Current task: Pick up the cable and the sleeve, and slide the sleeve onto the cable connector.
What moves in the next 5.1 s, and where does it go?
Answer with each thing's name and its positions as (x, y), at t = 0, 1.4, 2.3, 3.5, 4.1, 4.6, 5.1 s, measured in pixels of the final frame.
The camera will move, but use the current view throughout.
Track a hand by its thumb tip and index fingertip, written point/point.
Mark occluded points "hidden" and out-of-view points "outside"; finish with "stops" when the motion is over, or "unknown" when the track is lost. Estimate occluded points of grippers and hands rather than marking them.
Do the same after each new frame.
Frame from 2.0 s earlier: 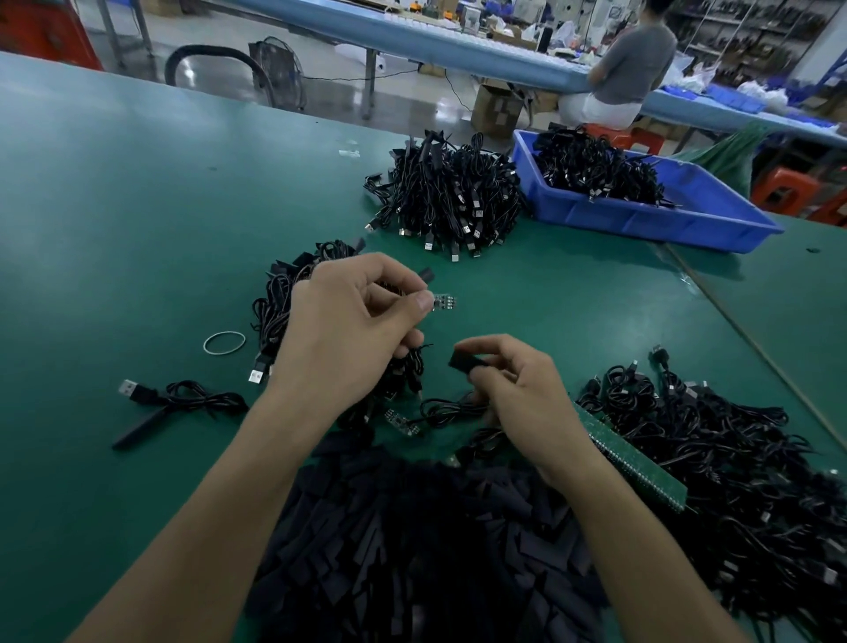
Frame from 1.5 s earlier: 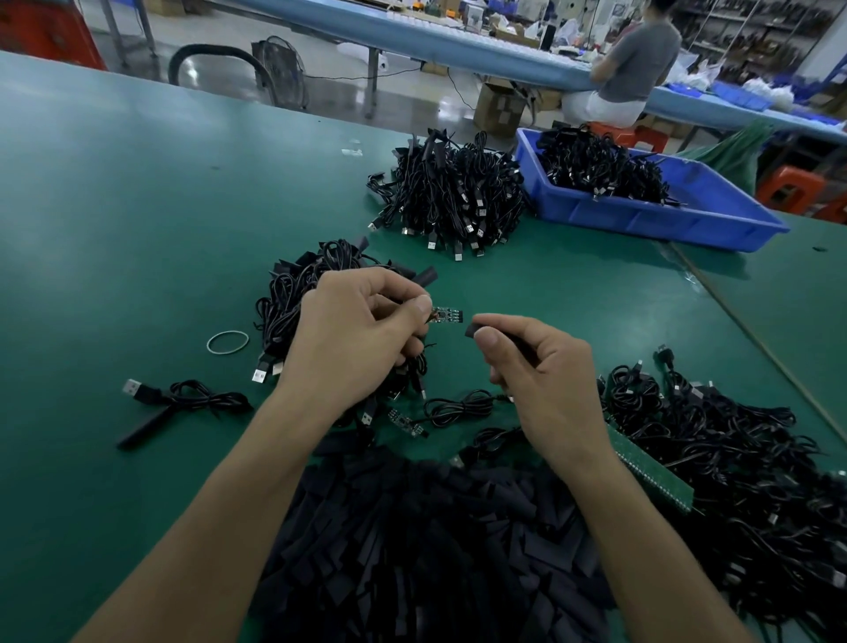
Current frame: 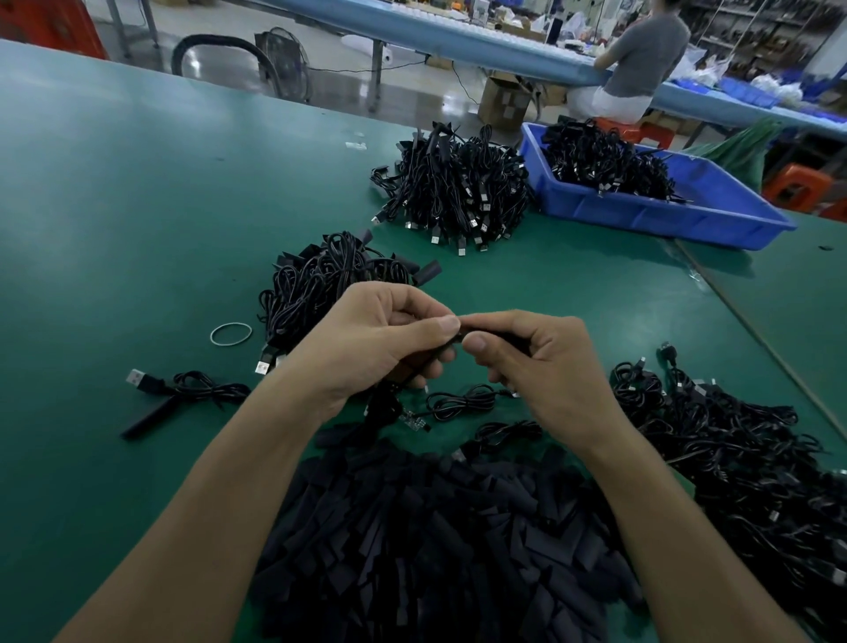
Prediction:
black USB cable with circuit-board connector: (394, 387) (407, 382) (421, 409) (347, 254) hidden hidden hidden
black sleeve: (503, 341) (513, 328) (496, 297) (320, 190) hidden hidden hidden
black USB cable with circuit-board connector: (459, 402) (459, 402) (459, 402) (433, 401) (483, 378) (412, 337) (392, 323)
left hand: (455, 322)/(451, 329) (463, 323)/(453, 344) (470, 325)/(480, 339) (356, 248)/(334, 213) (410, 253)/(422, 243) (423, 256)/(438, 285) (403, 262)/(396, 276)
right hand: (467, 338)/(454, 318) (487, 326)/(488, 315) (494, 301)/(516, 265) (405, 407)/(406, 389) (451, 341)/(455, 323) (465, 318)/(463, 300) (356, 462)/(376, 442)

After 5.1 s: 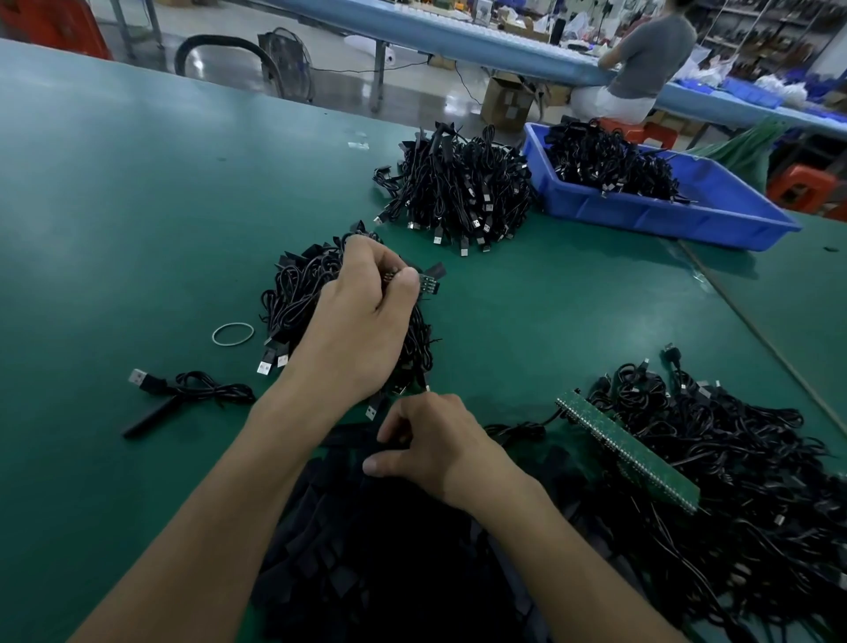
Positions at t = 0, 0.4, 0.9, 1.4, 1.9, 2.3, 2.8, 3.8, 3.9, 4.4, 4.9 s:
black USB cable with circuit-board connector: (394, 325) (409, 337) (412, 348) (415, 363) (404, 377) (402, 368) (405, 375) (396, 375) (397, 378) (398, 384) (401, 387)
black sleeve: hidden (417, 413) (490, 331) (511, 327) (512, 325) (508, 326) (519, 324) (507, 321) (511, 324) (516, 325) (518, 328)
left hand: (406, 264)/(399, 278) (432, 280)/(438, 274) (439, 295)/(431, 293) (444, 296)/(436, 311) (450, 299)/(442, 316) (447, 298)/(438, 315) (454, 297)/(443, 307) (448, 306)/(442, 319) (453, 313)/(446, 323) (457, 309)/(450, 317) (458, 307)/(453, 318)
right hand: (358, 464)/(378, 443) (394, 419)/(398, 420) (471, 334)/(481, 310) (486, 319)/(492, 306) (486, 315)/(492, 302) (484, 324)/(482, 309) (488, 318)/(491, 306) (486, 335)/(484, 303) (485, 337)/(479, 309) (488, 337)/(483, 309) (492, 345)/(485, 314)

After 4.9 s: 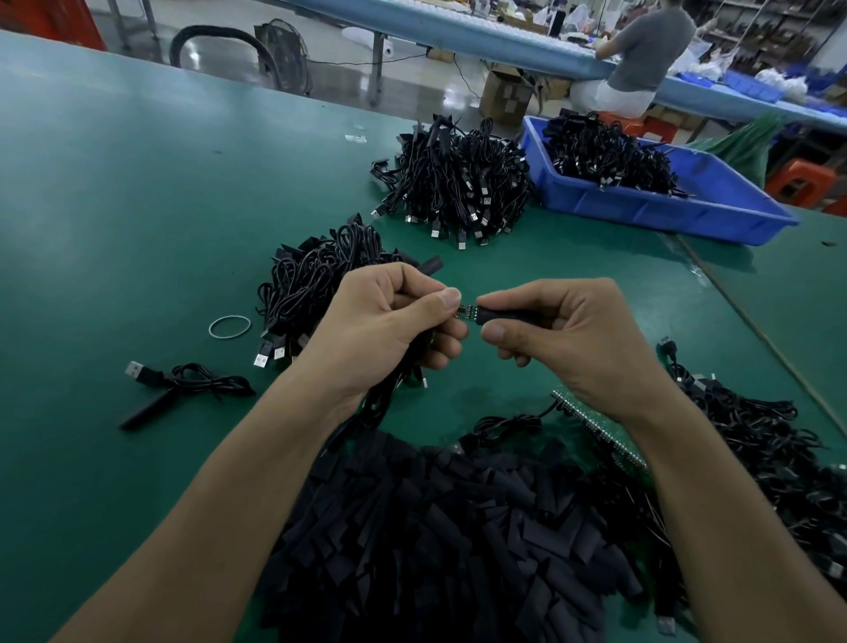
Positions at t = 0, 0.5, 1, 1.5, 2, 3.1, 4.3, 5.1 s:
black USB cable with circuit-board connector: (396, 375) (400, 381) (421, 359) (431, 364) (423, 367) (446, 371) (436, 386) (382, 238)
black sleeve: (512, 317) (505, 318) (516, 322) (512, 326) (510, 326) (499, 308) (485, 295) (394, 150)
left hand: (453, 297)/(448, 307) (460, 305)/(457, 315) (462, 318)/(455, 317) (457, 326)/(459, 318) (457, 332)/(449, 310) (466, 334)/(456, 322) (475, 337)/(448, 321) (380, 238)/(375, 227)
right hand: (486, 333)/(479, 303) (477, 331)/(470, 300) (490, 322)/(489, 304) (480, 328)/(478, 305) (479, 326)/(476, 313) (479, 316)/(508, 275) (475, 303)/(491, 261) (552, 322)/(551, 304)

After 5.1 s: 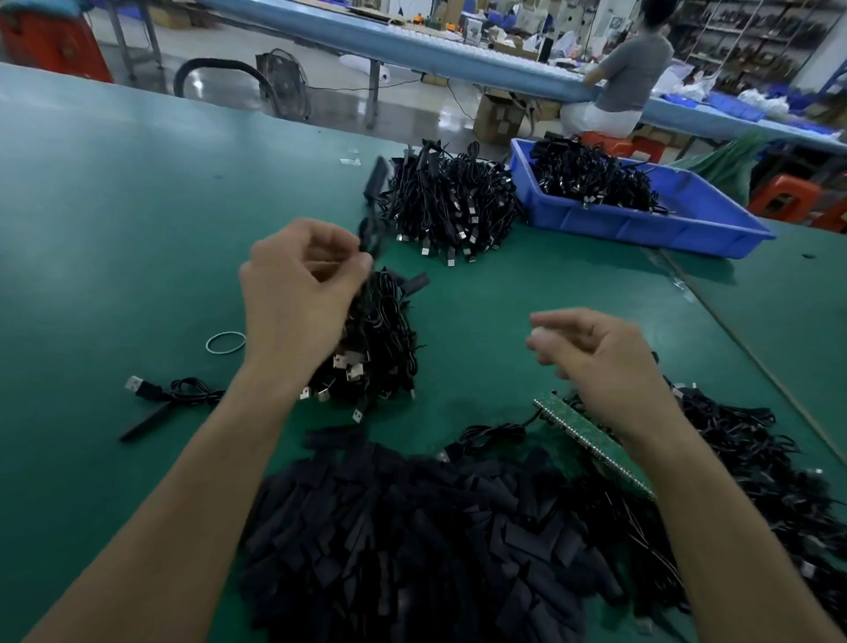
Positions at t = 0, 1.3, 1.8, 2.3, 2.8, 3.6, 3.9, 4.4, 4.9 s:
black USB cable with circuit-board connector: (367, 259) hidden (346, 264) stops
black sleeve: (376, 179) (345, 211) stops
green circuit-board strip with attached cables: (593, 441) (504, 348) (525, 350) (541, 337) (489, 357) hidden hidden (464, 394) (464, 394)
black USB cable with circuit-board connector: hidden (463, 386) (467, 388) (453, 384) (404, 317) (398, 333) (402, 337) (403, 337) (418, 342)
black sleeve: hidden hidden hidden hidden hidden (434, 435) (434, 418) (413, 442) (413, 442)
black sleeve: hidden hidden hidden hidden hidden hidden hidden (471, 454) (462, 365)
left hand: (366, 258)/(360, 248) (401, 282)/(404, 264) (490, 349)/(477, 354) (476, 309)/(477, 324) (434, 260)/(455, 251) (418, 318)/(428, 301) (422, 323)/(426, 313) (421, 329)/(428, 310) (430, 340)/(439, 322)
right hand: (528, 334)/(527, 318) (492, 339)/(481, 329) (486, 351)/(487, 354) (509, 324)/(507, 323) (460, 370)/(469, 352) (436, 439)/(443, 431) (432, 414)/(425, 397) (485, 460)/(468, 457) (473, 359)/(450, 349)

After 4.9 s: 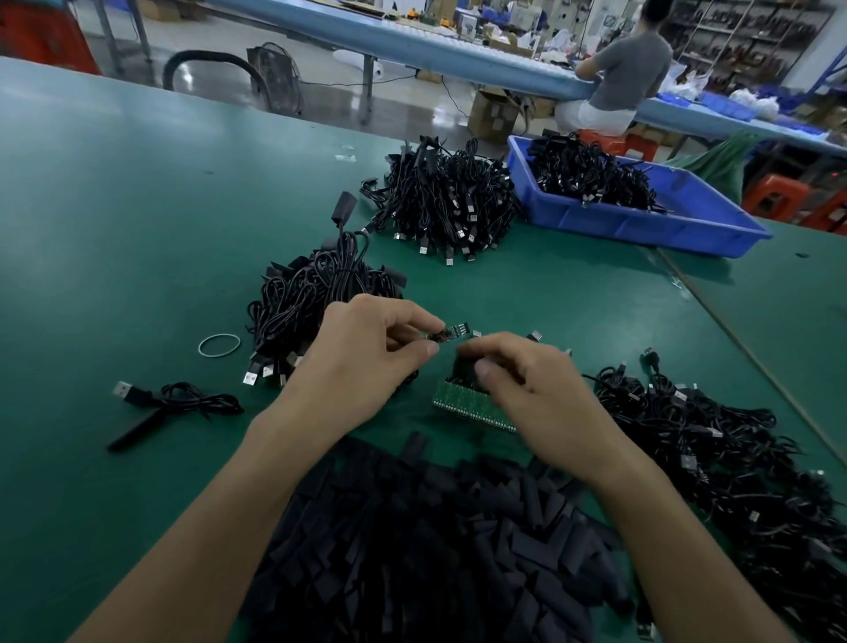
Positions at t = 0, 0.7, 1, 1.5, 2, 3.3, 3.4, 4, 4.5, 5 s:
black USB cable with circuit-board connector: (421, 345) (413, 344) (414, 344) (415, 346) (420, 350) (429, 364) (431, 364) (438, 368) (444, 370) (449, 366)
black sleeve: (466, 369) (420, 447) hidden hidden hidden hidden hidden hidden hidden hidden
black sleeve: hidden hidden hidden (475, 459) (514, 354) (499, 359) (496, 364) (500, 361) (510, 364) (495, 341)
left hand: (433, 343)/(442, 324) (425, 340)/(431, 324) (426, 339)/(432, 325) (428, 342)/(434, 329) (433, 348)/(440, 330) (447, 365)/(456, 358) (451, 372)/(459, 363) (467, 364)/(444, 385) (465, 368)/(450, 380) (459, 363)/(457, 376)
right hand: (477, 362)/(453, 352) (434, 445)/(419, 412) (509, 459)/(483, 437) (477, 446)/(463, 442) (486, 348)/(498, 332) (474, 372)/(471, 340) (469, 380)/(463, 349) (479, 370)/(473, 345) (486, 367)/(478, 352) (479, 350)/(491, 304)

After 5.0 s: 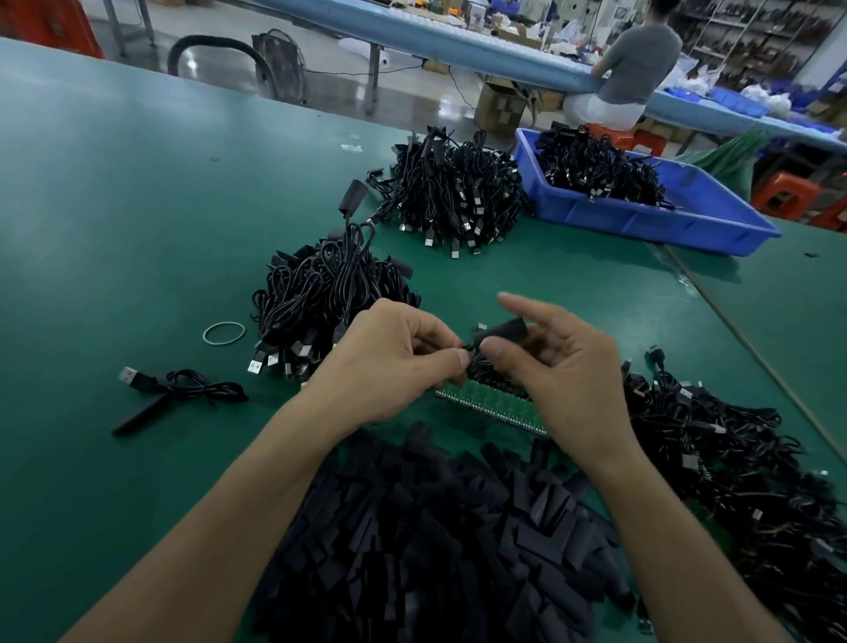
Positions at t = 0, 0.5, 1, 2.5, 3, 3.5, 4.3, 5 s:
green circuit-board strip with attached cables: (492, 402) (492, 402) (492, 402) (496, 366) (509, 373) (514, 373) (528, 372) (528, 372)
black USB cable with circuit-board connector: (454, 358) (453, 343) (448, 339) (327, 305) (327, 305) (327, 305) hidden hidden
black sleeve: (502, 334) (489, 304) (480, 301) hidden hidden hidden hidden hidden
black USB cable with circuit-board connector: hidden hidden hidden (465, 383) (472, 399) (470, 406) (403, 311) (407, 318)
left hand: (465, 356)/(462, 369) (462, 341)/(462, 349) (466, 330)/(465, 343) (444, 308)/(458, 290) (485, 367)/(472, 374) (489, 363)/(484, 378) (397, 270)/(420, 235) (440, 304)/(458, 294)
right hand: (486, 342)/(498, 297) (486, 315)/(512, 265) (472, 312)/(500, 267) (487, 364)/(474, 359) (488, 379)/(493, 370) (491, 377)/(489, 377) (438, 401)/(429, 377) (423, 399)/(432, 396)

